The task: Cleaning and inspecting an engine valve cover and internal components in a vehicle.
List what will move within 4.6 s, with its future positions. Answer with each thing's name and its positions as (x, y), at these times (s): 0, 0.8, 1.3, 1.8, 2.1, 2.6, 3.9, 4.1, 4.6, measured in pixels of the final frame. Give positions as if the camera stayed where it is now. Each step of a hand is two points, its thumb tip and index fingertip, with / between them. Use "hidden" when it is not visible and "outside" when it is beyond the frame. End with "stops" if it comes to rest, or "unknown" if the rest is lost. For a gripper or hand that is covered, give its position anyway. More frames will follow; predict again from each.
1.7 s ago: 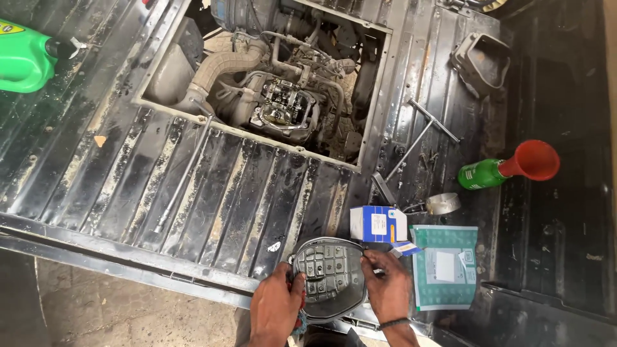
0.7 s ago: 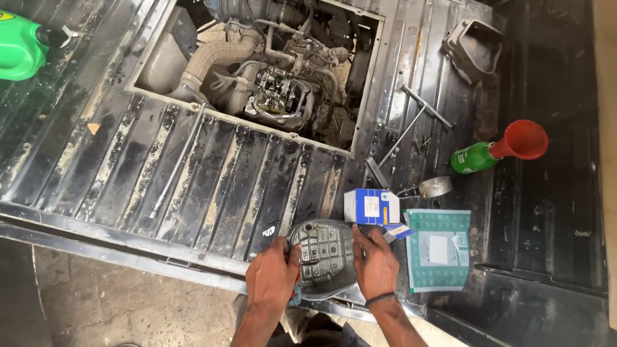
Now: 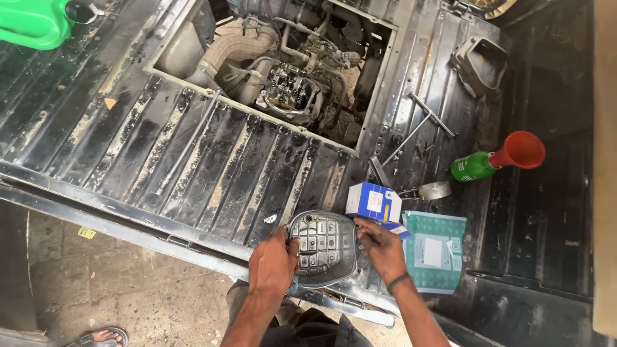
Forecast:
grey metal valve cover: (323, 249) (321, 246) (319, 241) (315, 238) (314, 237) (318, 242) (319, 242) (317, 247) (316, 250)
red and blue rag: (293, 283) (292, 279) (288, 269) (282, 266) (282, 265) (284, 269) (286, 263) (286, 268) (284, 276)
left hand: (297, 239)/(289, 246) (296, 238)/(285, 249) (291, 235)/(283, 246) (288, 228)/(283, 240) (288, 227)/(280, 238) (292, 232)/(280, 239) (291, 238)/(279, 240) stops
right hand: (360, 238)/(357, 222) (356, 237)/(358, 232) (355, 251)/(355, 245) (353, 258)/(351, 252) (348, 266)/(347, 256) (355, 269)/(354, 261) (351, 269)/(358, 268) (351, 269)/(355, 270) (351, 269)/(353, 266)

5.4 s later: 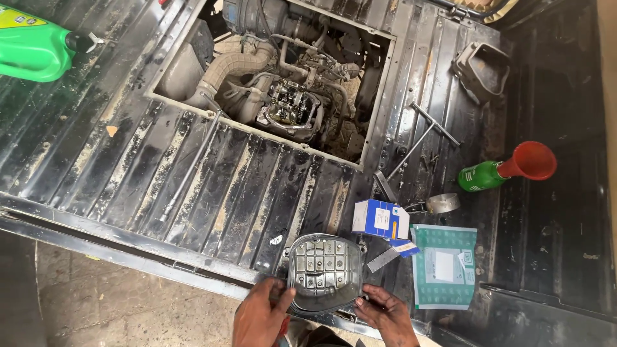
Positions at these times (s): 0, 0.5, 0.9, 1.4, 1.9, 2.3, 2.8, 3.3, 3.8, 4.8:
red and blue rag: (283, 330) (281, 340) (281, 340) (280, 340) (277, 340) (281, 338) (283, 346) hidden hidden (271, 344)
left hand: (290, 288)/(275, 289) (288, 305)/(276, 291) (286, 306)/(277, 291) (285, 306)/(275, 292) (286, 305)/(277, 292) (287, 304)/(276, 290) (298, 316)/(277, 289) (309, 317)/(284, 287) (312, 315)/(274, 285) (290, 312)/(279, 286)
right hand: (361, 301)/(361, 290) (359, 303)/(359, 292) (356, 301)/(357, 294) (356, 305)/(356, 291) (350, 303)/(354, 292) (347, 301)/(354, 289) (341, 301)/(353, 287) (329, 305)/(350, 286) (321, 310)/(347, 287) (320, 312)/(350, 286)

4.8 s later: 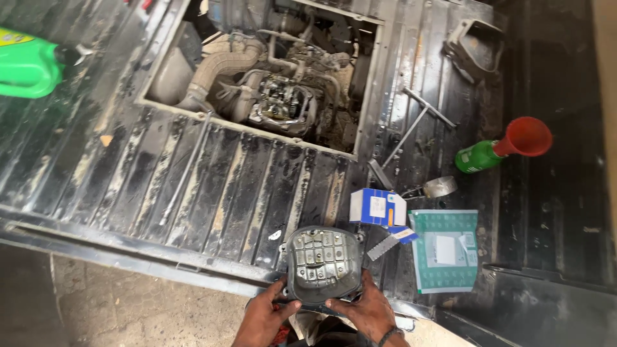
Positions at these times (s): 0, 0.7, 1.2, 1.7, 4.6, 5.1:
grey metal valve cover: (324, 264) (324, 261) (325, 263) (326, 263) (324, 251) (323, 259)
left hand: (298, 302)/(286, 277) (301, 299)/(286, 276) (297, 299)/(286, 281) (295, 293)/(289, 281) (289, 245)/(287, 239) (291, 247)/(288, 242)
right hand: (327, 301)/(357, 274) (312, 303)/(370, 249) (313, 306)/(370, 243) (313, 309)/(371, 248) unknown

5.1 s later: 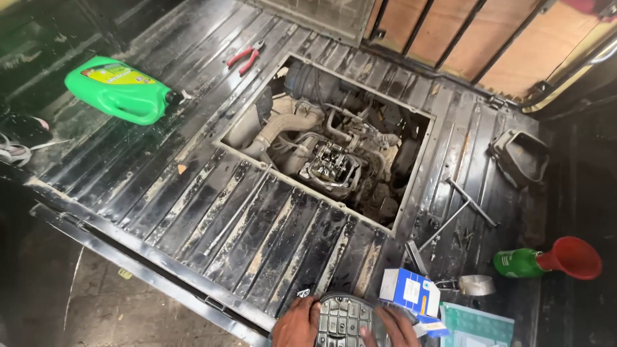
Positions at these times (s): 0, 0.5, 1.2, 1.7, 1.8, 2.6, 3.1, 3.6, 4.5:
grey metal valve cover: (345, 323) (335, 304) (329, 301) (331, 299) (330, 302) (337, 304) (338, 311) (337, 311) (343, 312)
red and blue rag: hidden (268, 319) (266, 304) (270, 298) (271, 297) (277, 287) (277, 287) (277, 287) hidden
left hand: (315, 303)/(313, 298) (318, 296)/(316, 290) (318, 289)/(317, 287) (316, 282)/(322, 276) (322, 284)/(324, 278) (328, 287)/(327, 285) (325, 289)/(326, 286) (325, 292)/(324, 291) (328, 288)/(328, 285)
right hand: (363, 321)/(374, 304) (336, 293)/(335, 285) (329, 292)/(331, 287) (344, 291)/(345, 286) (343, 294)/(345, 290) (343, 294)/(346, 292) (359, 304)/(357, 302) (353, 306)/(354, 305) (365, 299)/(364, 299)

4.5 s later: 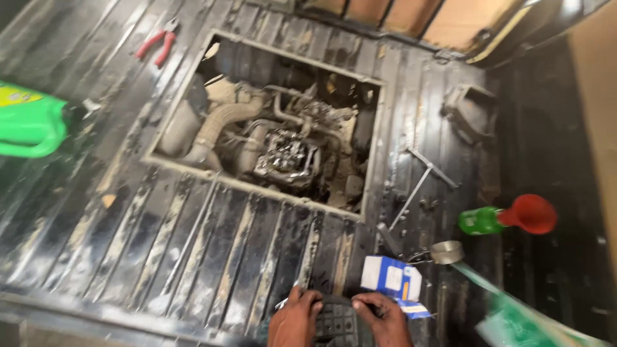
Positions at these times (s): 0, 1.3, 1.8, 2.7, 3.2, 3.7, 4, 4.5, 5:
grey metal valve cover: (339, 323) (334, 320) (336, 327) (330, 334) (333, 327) (337, 329) (340, 328) (345, 314) (344, 311)
right hand: (359, 302)/(357, 300) (357, 318)/(366, 303) (372, 328)/(372, 320) (368, 341)/(370, 334) (370, 333)/(372, 327) (369, 330)/(373, 323) (371, 329)/(374, 323) outside/(359, 329) (342, 342)/(345, 327)

